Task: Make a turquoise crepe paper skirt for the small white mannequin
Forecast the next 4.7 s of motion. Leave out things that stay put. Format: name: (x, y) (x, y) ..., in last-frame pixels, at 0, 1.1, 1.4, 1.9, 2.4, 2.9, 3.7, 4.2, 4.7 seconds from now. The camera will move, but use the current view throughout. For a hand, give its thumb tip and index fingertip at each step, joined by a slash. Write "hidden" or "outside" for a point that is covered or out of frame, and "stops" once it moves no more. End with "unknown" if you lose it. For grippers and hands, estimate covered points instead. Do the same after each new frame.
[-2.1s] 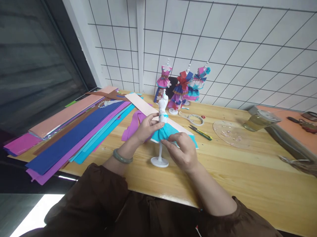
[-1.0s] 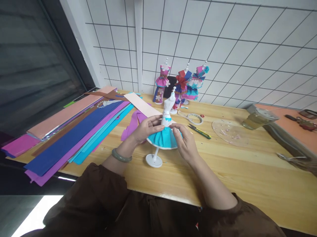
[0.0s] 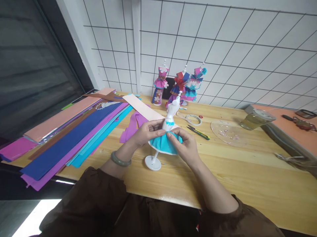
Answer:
small white mannequin on a stand: (170, 120) (170, 119) (170, 119) (170, 119) (171, 120) (166, 116) (161, 114) (165, 116) (168, 118)
turquoise crepe paper skirt: (164, 144) (164, 143) (164, 143) (164, 143) (165, 144) (163, 138) (162, 133) (164, 140) (164, 143)
left hand: (166, 133)/(169, 120) (166, 134)/(169, 119) (165, 134)/(169, 119) (166, 136)/(170, 119) (166, 135)/(171, 120) (165, 127)/(165, 118) (163, 124)/(161, 118) (161, 128)/(162, 118) (163, 131)/(164, 120)
right hand: (168, 134)/(170, 138) (169, 137)/(167, 137) (170, 136)/(168, 135) (169, 135)/(169, 134) (169, 134)/(171, 134) (168, 138)/(172, 128) (165, 144)/(159, 144) (178, 136)/(175, 133) (171, 132)/(173, 135)

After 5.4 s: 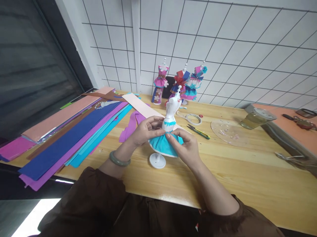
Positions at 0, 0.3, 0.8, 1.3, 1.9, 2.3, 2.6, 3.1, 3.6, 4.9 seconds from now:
turquoise crepe paper skirt: (164, 145) (165, 145) (164, 144) (165, 143) (166, 143) (166, 141) (167, 140) (167, 140) (167, 141) (170, 143)
left hand: (165, 133)/(165, 121) (166, 135)/(168, 121) (166, 134)/(167, 120) (166, 134)/(168, 120) (168, 134)/(171, 122) (166, 131)/(169, 120) (167, 130)/(169, 118) (168, 131)/(170, 118) stops
right hand: (167, 135)/(169, 138) (168, 135)/(170, 139) (169, 136)/(169, 137) (169, 136)/(170, 134) (170, 135)/(171, 133) (171, 132)/(172, 131) (172, 132)/(172, 132) (171, 133)/(171, 132) (171, 132)/(172, 133) (173, 134)/(173, 136)

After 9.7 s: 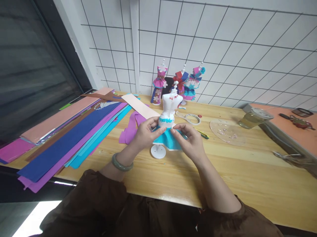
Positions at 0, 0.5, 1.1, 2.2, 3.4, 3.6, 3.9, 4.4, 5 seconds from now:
small white mannequin on a stand: (167, 117) (169, 121) (168, 127) (165, 125) (170, 123) (171, 122) (168, 123) (163, 118) (153, 117)
turquoise crepe paper skirt: (168, 139) (171, 144) (169, 142) (168, 146) (170, 144) (170, 144) (168, 145) (167, 140) (162, 130)
yellow and black thread snips: (203, 134) (203, 134) (203, 134) (203, 134) (203, 134) (203, 134) (203, 134) (203, 134) (189, 127)
left hand: (168, 129)/(165, 120) (170, 131)/(165, 118) (164, 123)/(168, 132) (169, 134)/(170, 125) (164, 124)/(168, 125) (164, 124)/(169, 128) (170, 135)/(171, 129) (165, 129)/(165, 125) (157, 122)/(157, 120)
right hand: (172, 131)/(173, 130) (170, 130)/(173, 123) (171, 131)/(169, 127) (170, 134)/(169, 124) unknown

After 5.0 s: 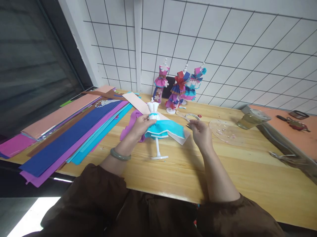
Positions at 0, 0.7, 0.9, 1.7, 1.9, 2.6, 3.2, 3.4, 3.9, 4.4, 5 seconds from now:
small white mannequin on a stand: (154, 116) (145, 111) (144, 111) (143, 105) (144, 106) (148, 109) (148, 108) (149, 108) (150, 110) (148, 108) (149, 107)
turquoise crepe paper skirt: (162, 128) (156, 122) (156, 120) (159, 114) (160, 116) (162, 119) (163, 119) (163, 119) (165, 121) (162, 120) (162, 119)
yellow and black thread snips: (190, 126) (194, 125) (187, 127) (169, 136) stops
left hand: (158, 121)/(158, 118) (149, 114)/(151, 113) (150, 114)/(149, 113) (151, 113)/(140, 101) (151, 114)/(141, 103) (155, 116)/(146, 105) (155, 116)/(144, 104) stops
right hand: (192, 124)/(189, 121) (197, 120)/(194, 124) (187, 121)/(181, 124) (170, 130)/(164, 139) stops

